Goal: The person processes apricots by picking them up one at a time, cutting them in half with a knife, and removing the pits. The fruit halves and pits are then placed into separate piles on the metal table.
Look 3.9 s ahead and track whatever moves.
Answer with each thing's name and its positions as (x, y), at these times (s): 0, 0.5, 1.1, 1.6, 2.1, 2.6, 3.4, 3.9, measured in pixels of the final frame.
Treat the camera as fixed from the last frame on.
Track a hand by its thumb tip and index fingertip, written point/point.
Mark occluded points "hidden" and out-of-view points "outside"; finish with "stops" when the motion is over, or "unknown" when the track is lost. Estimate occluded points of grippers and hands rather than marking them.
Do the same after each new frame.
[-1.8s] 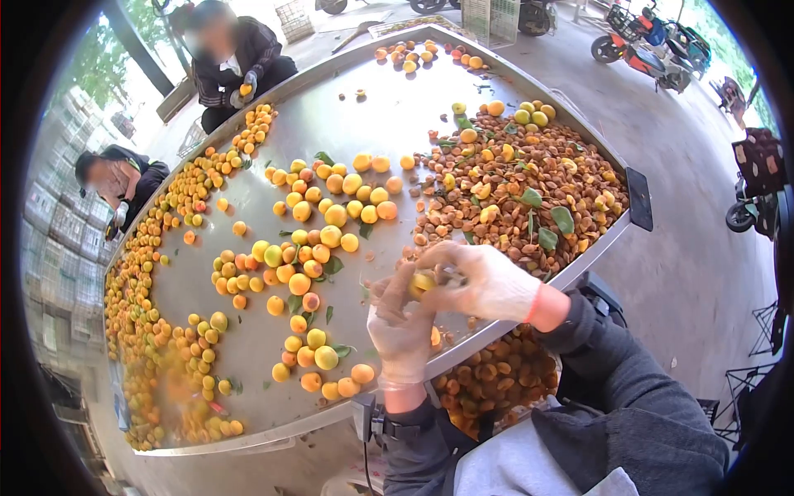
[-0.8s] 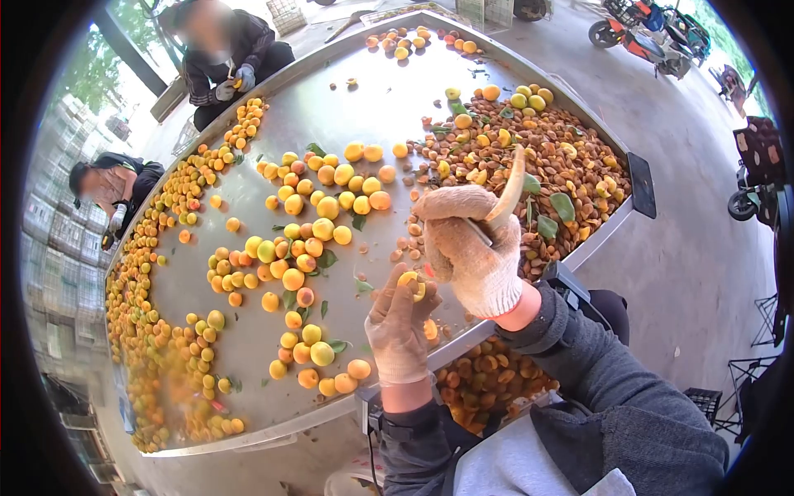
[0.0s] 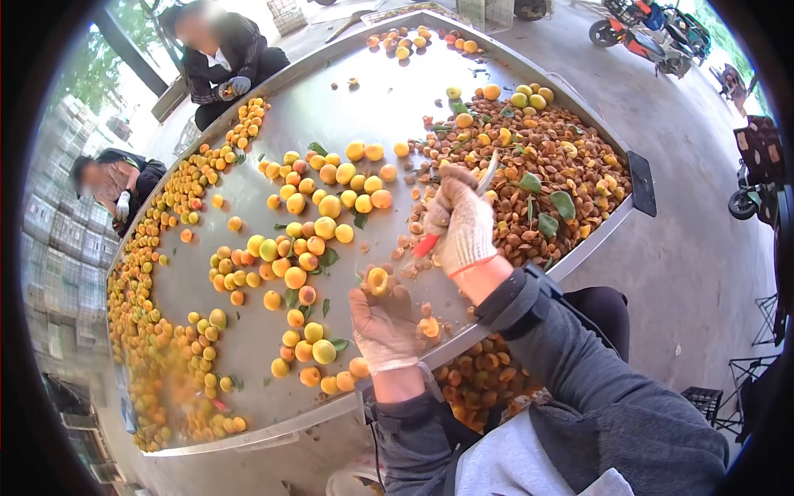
knife with red handle: (462, 207) (438, 223) (406, 245) (422, 296) (425, 294) (453, 283) (461, 268) (449, 293)
yellow apricot: (378, 281) (475, 362) hidden hidden hidden hidden hidden hidden
orange apricot: (382, 198) (379, 197) (365, 271) (371, 276) (385, 283) (401, 277) (394, 279) (385, 288)
left hand: (362, 282)/(370, 268) (457, 340)/(467, 313) (363, 274)/(360, 252) (359, 283)/(368, 258) (402, 282)/(378, 259) (418, 277)/(403, 256) (423, 276)/(396, 247) (408, 283)/(392, 262)
right hand: (442, 184)/(443, 172) (385, 196)/(383, 187) (388, 267)/(381, 254) (417, 310)/(400, 303) (409, 321)/(397, 321) (438, 286)/(432, 291) (441, 264)/(431, 258) (427, 300)/(404, 285)

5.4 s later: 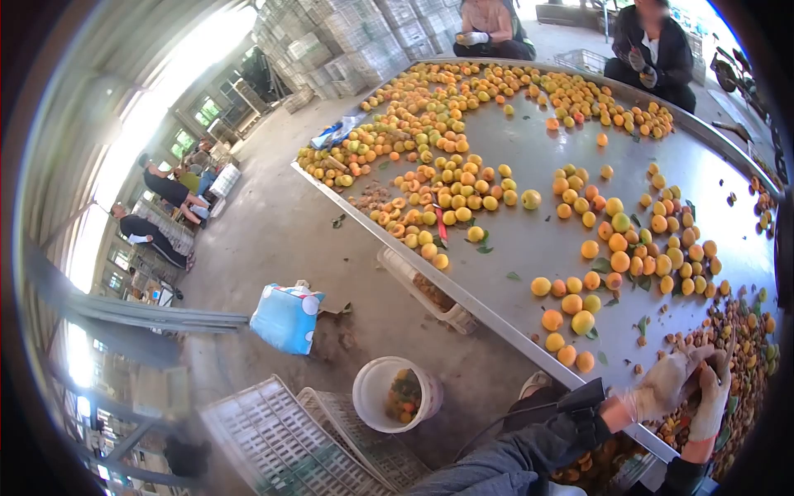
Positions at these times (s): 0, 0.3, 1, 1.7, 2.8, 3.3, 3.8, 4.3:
knife with red handle: (720, 378) (696, 366) (759, 373) (719, 353) (662, 359) (665, 348) (666, 385) (665, 378)
orange apricot: (697, 370) (684, 347) (682, 371) (670, 374) hidden hidden hidden hidden
pale orange apricot: (584, 362) (584, 362) (584, 362) (584, 362) (584, 362) (649, 336) (661, 338) (665, 347)
left hand: (690, 381)/(705, 351) (682, 342)/(686, 330) (689, 344)/(690, 356) (681, 352)/(686, 356) (666, 432)/(680, 440) (609, 301)/(617, 296) (663, 357)/(673, 316) (671, 364)/(676, 331)
right hand: (707, 366)/(705, 359) (683, 361)/(688, 348) (754, 351)/(760, 338) (729, 330)/(734, 324) (650, 367)/(652, 357) (646, 353)/(654, 333) (658, 387)/(657, 378) (663, 377)/(661, 365)

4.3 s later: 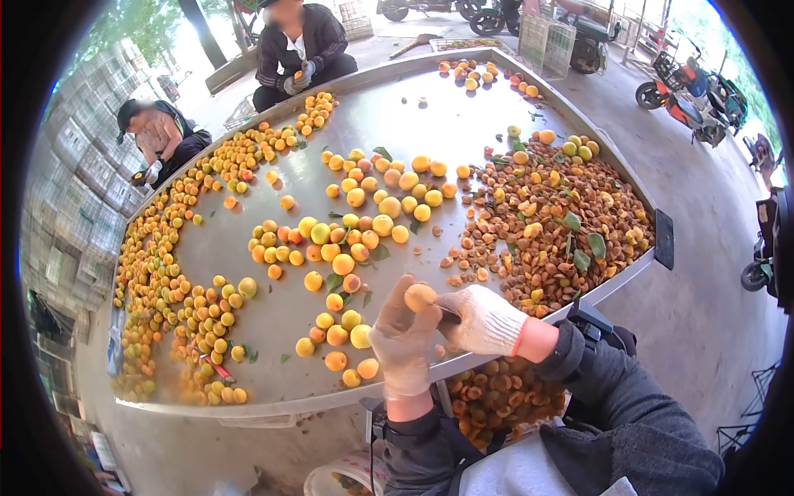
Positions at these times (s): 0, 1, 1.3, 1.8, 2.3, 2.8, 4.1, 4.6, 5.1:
knife with red handle: (449, 315) (467, 302) (472, 294) (474, 300) (489, 260) (530, 277) (476, 260) (454, 304) (394, 303)
pale orange apricot: (419, 298) (447, 283) (452, 282) (452, 286) (469, 276) (438, 283) (432, 283) (430, 287) hidden
left hand: (434, 307)/(412, 279) (457, 288)/(439, 261) (464, 287)/(446, 265) (472, 293)/(452, 266) (485, 290)/(475, 260) (418, 267)/(438, 255) (421, 272)/(423, 259) (417, 277)/(425, 265) (454, 403)/(478, 393)
right hand: (445, 317)/(433, 311) (455, 302)/(442, 290) (466, 315)/(455, 311) (469, 329)/(452, 326) (471, 276)/(468, 256) (511, 284)/(499, 280) (463, 253)/(452, 239) (453, 301)/(446, 285) (401, 314)/(392, 303)

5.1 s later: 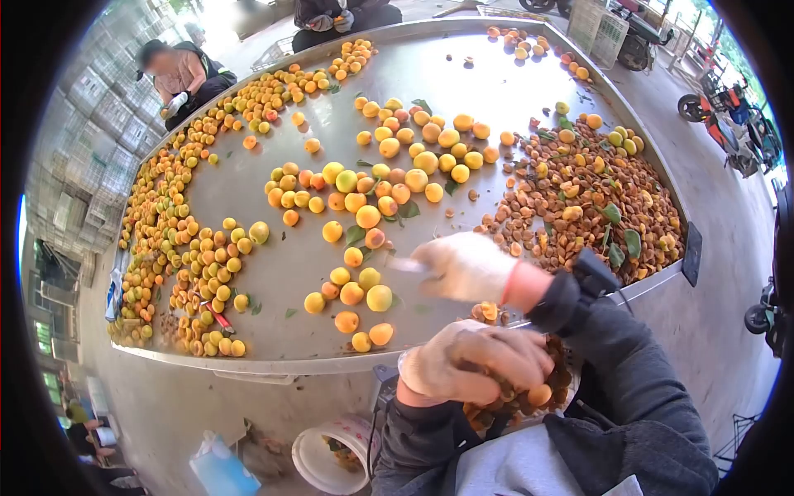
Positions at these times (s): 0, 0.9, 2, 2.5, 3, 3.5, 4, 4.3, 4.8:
knife with red handle: (424, 268) (550, 187) (516, 263) (510, 274) (517, 275) (524, 271) (528, 266) (524, 266) (534, 277)
yellow-green apricot: (380, 298) (444, 250) (482, 245) (487, 255) (485, 251) (496, 251) (504, 248) (497, 247) (513, 257)
left hand: (492, 398)/(516, 387) (427, 254)/(442, 228) (508, 258)/(480, 218) (517, 264)/(489, 225) (513, 253)/(485, 221) (521, 250)/(500, 225) (525, 252)/(513, 222) (535, 251)/(511, 220) (546, 274)/(536, 232)
right hand: (430, 281)/(421, 268) (527, 190)/(512, 173) (507, 269)/(494, 256) (499, 289)/(491, 280) (503, 274)/(495, 262) (512, 270)/(504, 258) (513, 265)/(505, 250) (511, 267)/(500, 256) (518, 306)/(505, 310)

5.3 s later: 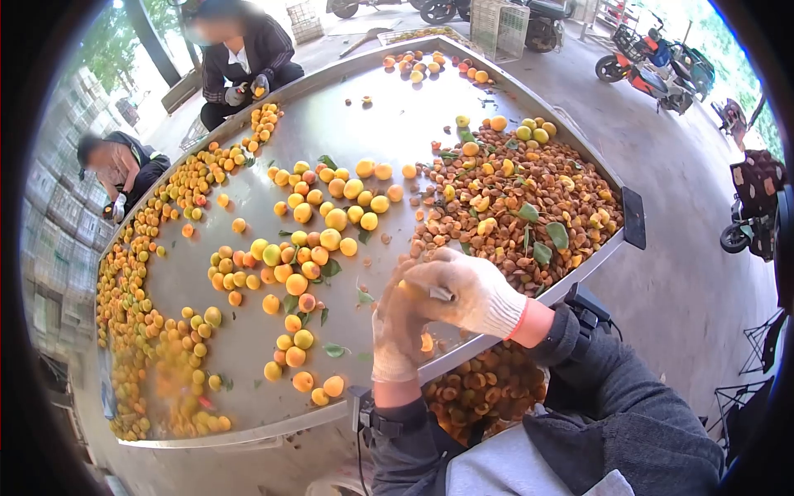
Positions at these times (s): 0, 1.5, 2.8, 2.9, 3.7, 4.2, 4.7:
knife with red handle: (439, 293) (477, 222) (414, 311) (432, 287) (324, 379) (369, 306) (408, 333)
yellow-green apricot: (416, 290) (417, 307) (397, 293) (398, 300) hidden hidden hidden
yellow-orange apricot: (334, 386) (334, 386) (334, 386) (334, 386) (330, 384) (355, 308) (358, 309)
left hand: (412, 289)/(414, 268) (388, 282)/(422, 282) (374, 284)/(396, 273) (370, 286)/(394, 273) (376, 447)/(408, 436) (336, 311)/(352, 293) (365, 320)/(348, 285)
right hand: (424, 303)/(414, 272) (442, 233)/(429, 208) (414, 315)/(412, 302) (415, 298)/(413, 285) (333, 382)/(324, 371) (364, 323)/(339, 289) (398, 345)/(386, 337)

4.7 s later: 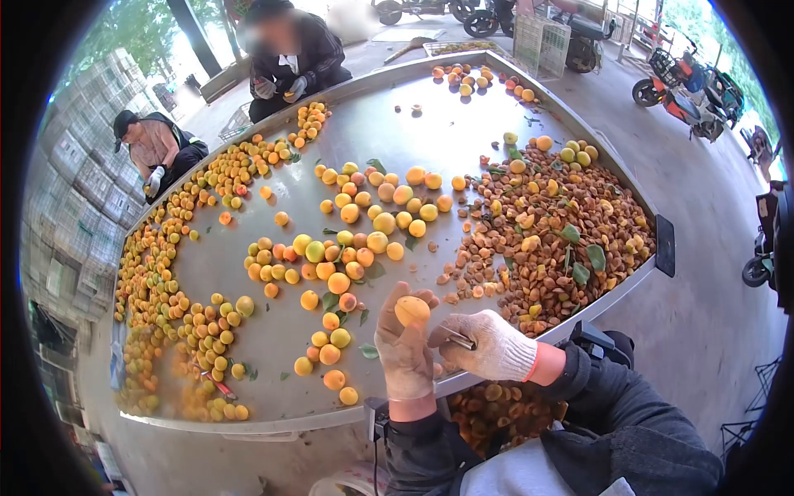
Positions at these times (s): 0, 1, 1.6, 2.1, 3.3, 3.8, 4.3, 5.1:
knife with red handle: (459, 339) (453, 318) (493, 281) (487, 279) (519, 265) (480, 256) (453, 309) (341, 311)
yellow-orange apricot: (412, 311) (442, 315) (458, 305) (472, 308) (464, 328) (454, 317) (431, 308) hidden
left hand: (422, 323)/(404, 287) (454, 318)/(437, 293) (462, 313)/(441, 285) (465, 316)/(459, 289) (437, 306)/(457, 298) (435, 304)/(445, 293) (409, 293)/(422, 277) (396, 409)/(446, 387)
right hand: (448, 350)/(437, 342) (448, 360)/(444, 358) (472, 297)/(472, 290) (466, 307)/(459, 293) (477, 267)/(463, 255) (468, 226)/(455, 232) (444, 320)/(434, 297) (352, 311)/(350, 302)

